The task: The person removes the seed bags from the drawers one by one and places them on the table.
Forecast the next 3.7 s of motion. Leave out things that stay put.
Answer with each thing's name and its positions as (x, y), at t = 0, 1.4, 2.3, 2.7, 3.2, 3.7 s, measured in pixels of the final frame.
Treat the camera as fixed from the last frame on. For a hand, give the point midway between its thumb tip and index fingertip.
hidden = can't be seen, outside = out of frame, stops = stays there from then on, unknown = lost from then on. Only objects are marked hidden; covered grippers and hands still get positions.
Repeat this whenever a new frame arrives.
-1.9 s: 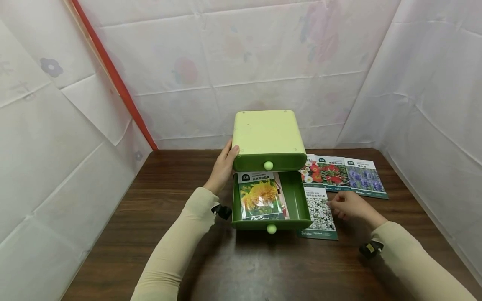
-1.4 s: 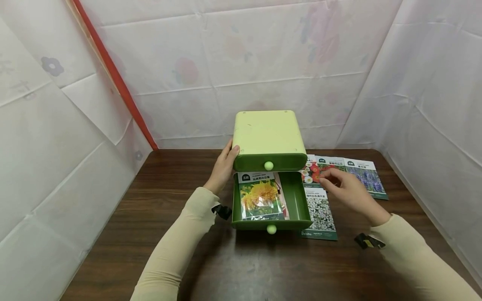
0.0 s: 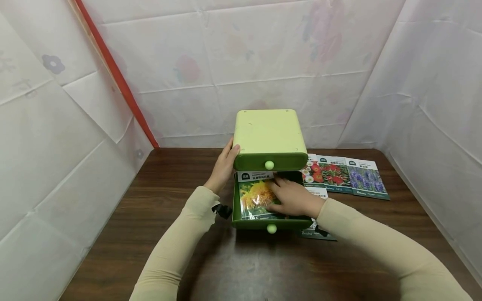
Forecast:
yellow sunflower seed packet: (259, 196) (256, 196) (259, 193) (262, 191) (269, 199) (276, 211)
right hand: (259, 194) (268, 184) (269, 195) (275, 190) (281, 198) (289, 206)

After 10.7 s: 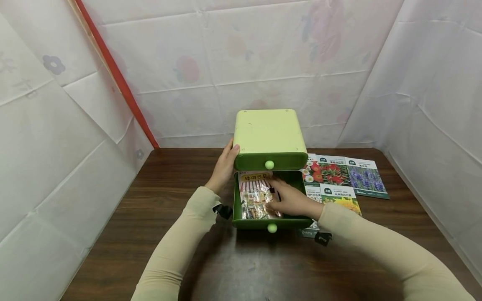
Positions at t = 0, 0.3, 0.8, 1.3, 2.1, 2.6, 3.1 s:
pink illustrated seed packet: (259, 196) (256, 195) (257, 195) (258, 195) (263, 193) (272, 198) hidden
right hand: (258, 191) (260, 190) (267, 182) (266, 190) (271, 184) (281, 189) unknown

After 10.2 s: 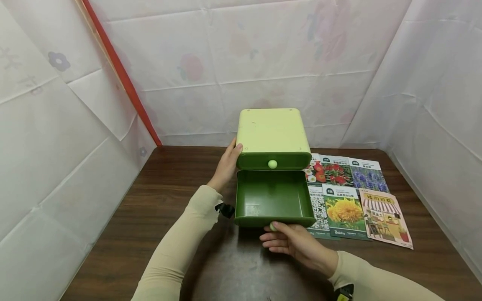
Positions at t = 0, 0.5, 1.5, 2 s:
green drawer with round knob: (274, 200) (274, 195) (272, 182) (272, 176)
right hand: (263, 227) (262, 217) (260, 190) (259, 181)

